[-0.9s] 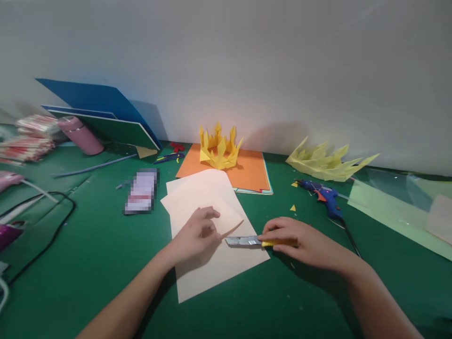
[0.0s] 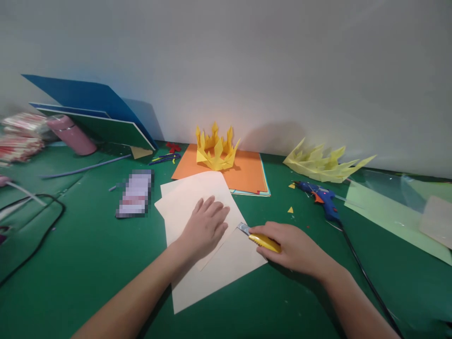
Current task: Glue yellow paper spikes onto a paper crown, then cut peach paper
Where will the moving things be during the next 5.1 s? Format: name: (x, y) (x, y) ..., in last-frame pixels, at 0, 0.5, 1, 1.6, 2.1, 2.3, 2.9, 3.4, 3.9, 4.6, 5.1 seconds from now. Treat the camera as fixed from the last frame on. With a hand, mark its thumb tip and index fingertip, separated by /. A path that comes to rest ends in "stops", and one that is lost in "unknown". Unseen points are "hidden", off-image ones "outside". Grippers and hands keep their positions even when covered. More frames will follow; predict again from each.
yellow utility knife: (257, 238) (258, 236) (258, 226) (248, 217) (248, 225) (247, 224) (247, 225) (243, 219) (231, 206) (223, 198) (220, 195)
left hand: (225, 221)/(231, 212) (224, 223)/(229, 211) (224, 223)/(229, 210) (224, 223)/(220, 203) (213, 217)/(215, 205) (213, 219)/(212, 203) (220, 218)/(212, 203) (221, 218)/(209, 195) (222, 218)/(207, 194) stops
right hand: (259, 246)/(249, 234) (260, 243)/(249, 233) (265, 232)/(252, 223) (253, 222)/(243, 213) (251, 229)/(240, 221) (251, 229)/(242, 222) (253, 229)/(244, 221) (248, 224)/(239, 215) (237, 213)/(230, 204) (227, 203)/(222, 194) (221, 199)/(217, 190)

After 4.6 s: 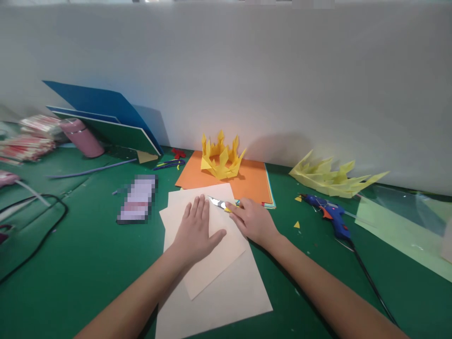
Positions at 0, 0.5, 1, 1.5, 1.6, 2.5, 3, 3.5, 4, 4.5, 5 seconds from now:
yellow utility knife: (229, 209) (225, 206) (225, 203) (248, 196) (251, 195) (259, 198) stops
small folded peach paper: (203, 238) (203, 238) (203, 238) (203, 238) (203, 238) (203, 238) (202, 236) (209, 237) (215, 245) (217, 279) (217, 279)
large peach paper sheet: (218, 290) (218, 290) (218, 290) (218, 290) (218, 290) (218, 290) (220, 287) (236, 240) (241, 185) (260, 174) (203, 240)
left hand: (224, 229)/(210, 200) (224, 229)/(209, 201) (223, 229)/(210, 201) (203, 213)/(206, 209) (200, 212)/(206, 211) (200, 213)/(194, 195) (200, 211)/(192, 193) (200, 209)/(191, 192) (184, 211)/(182, 199) (182, 198)/(186, 212) (181, 206)/(187, 200)
right hand: (231, 213)/(226, 204) (225, 209)/(221, 199) (225, 207)/(221, 198) (249, 199)/(245, 191) (254, 198)/(249, 189) (227, 217)/(228, 192) (226, 229)/(223, 225) (247, 211)/(242, 210) (268, 192)/(263, 190) (270, 196)/(253, 180) (229, 241)/(225, 237)

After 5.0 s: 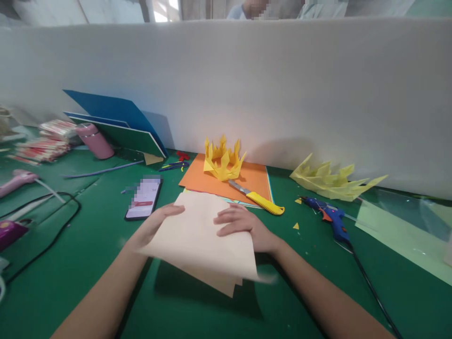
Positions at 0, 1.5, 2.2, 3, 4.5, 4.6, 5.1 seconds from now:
large peach paper sheet: (205, 237) (211, 234) (215, 252) (234, 228) (232, 237) stops
left hand: (184, 204)/(190, 199) (193, 219)/(181, 212) (200, 234)/(200, 220) (213, 226)/(215, 219) (208, 212)/(205, 218) (209, 214)/(207, 217) (211, 217)/(204, 221)
right hand: (229, 238)/(225, 235) (248, 225)/(247, 227) (248, 227)/(246, 216) (242, 234)/(237, 215) stops

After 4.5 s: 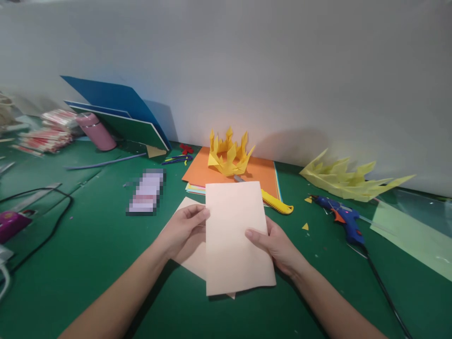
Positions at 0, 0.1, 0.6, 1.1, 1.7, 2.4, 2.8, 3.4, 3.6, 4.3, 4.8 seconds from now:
large peach paper sheet: (237, 235) (238, 235) (238, 235) (224, 235) stops
left hand: (213, 210)/(209, 215) (213, 211)/(211, 214) (215, 215)/(208, 218) (204, 216)/(199, 225) (203, 218)/(199, 225) (202, 217)/(201, 213) (204, 219)/(205, 223) (202, 219)/(207, 223) (202, 218)/(207, 223) (202, 219)/(205, 225) (201, 220)/(203, 226)
right hand: (248, 231)/(243, 214) (248, 231)/(244, 214) (248, 231)/(244, 214) (241, 241)/(235, 221) (234, 255)/(222, 256) stops

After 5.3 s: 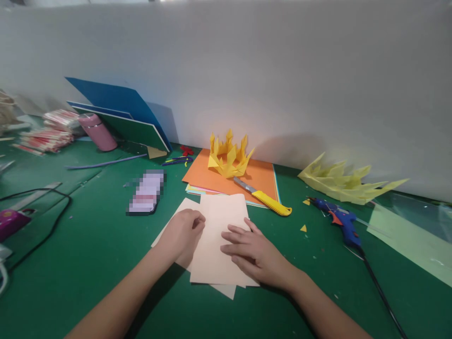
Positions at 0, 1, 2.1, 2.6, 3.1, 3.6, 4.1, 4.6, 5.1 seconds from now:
large peach paper sheet: (222, 238) (223, 238) (225, 238) (225, 238) (225, 238) (220, 238) (214, 241) stops
left hand: (199, 223)/(204, 230) (201, 222)/(204, 228) (223, 236)/(219, 233) (223, 237)/(220, 229) (223, 235)/(221, 233) (229, 243)/(237, 243) (216, 240)/(223, 218) (216, 239)/(223, 218) (219, 237)/(232, 226)
right hand: (233, 256)/(220, 254) (234, 253)/(219, 254) (245, 222)/(238, 211) (244, 217)/(239, 204) (244, 217)/(240, 207) (240, 214)/(236, 200) (227, 209)/(228, 212) (246, 237)/(252, 243) (263, 218)/(261, 216)

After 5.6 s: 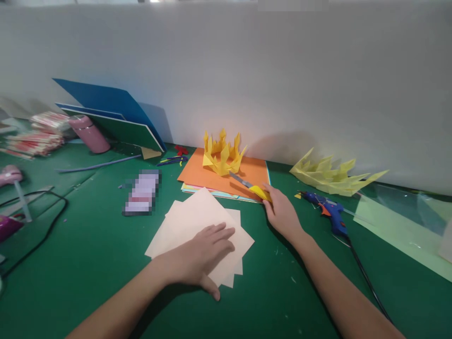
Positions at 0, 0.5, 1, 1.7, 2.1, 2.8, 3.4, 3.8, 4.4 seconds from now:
yellow utility knife: (258, 190) (262, 215) (265, 233) (265, 240) (266, 238) (267, 241) (270, 238) (269, 236) (259, 229)
large peach paper sheet: (208, 236) (209, 235) (208, 226) (208, 232) (208, 233) (206, 238) stops
left hand: (223, 305)/(234, 254) (223, 234)/(219, 238) (219, 218)/(212, 229) (220, 223)/(215, 237) (216, 217)/(214, 235) (230, 242)/(230, 220) (230, 242)/(229, 219) (231, 243)/(228, 217) (232, 243)/(221, 212)
right hand: (266, 200)/(259, 185) (274, 222)/(265, 210) (286, 239)/(270, 228) (286, 244)/(266, 236) (287, 244)/(265, 233) (269, 243)/(260, 236) (272, 240)/(263, 231) (271, 237)/(262, 229) (260, 230)/(253, 222)

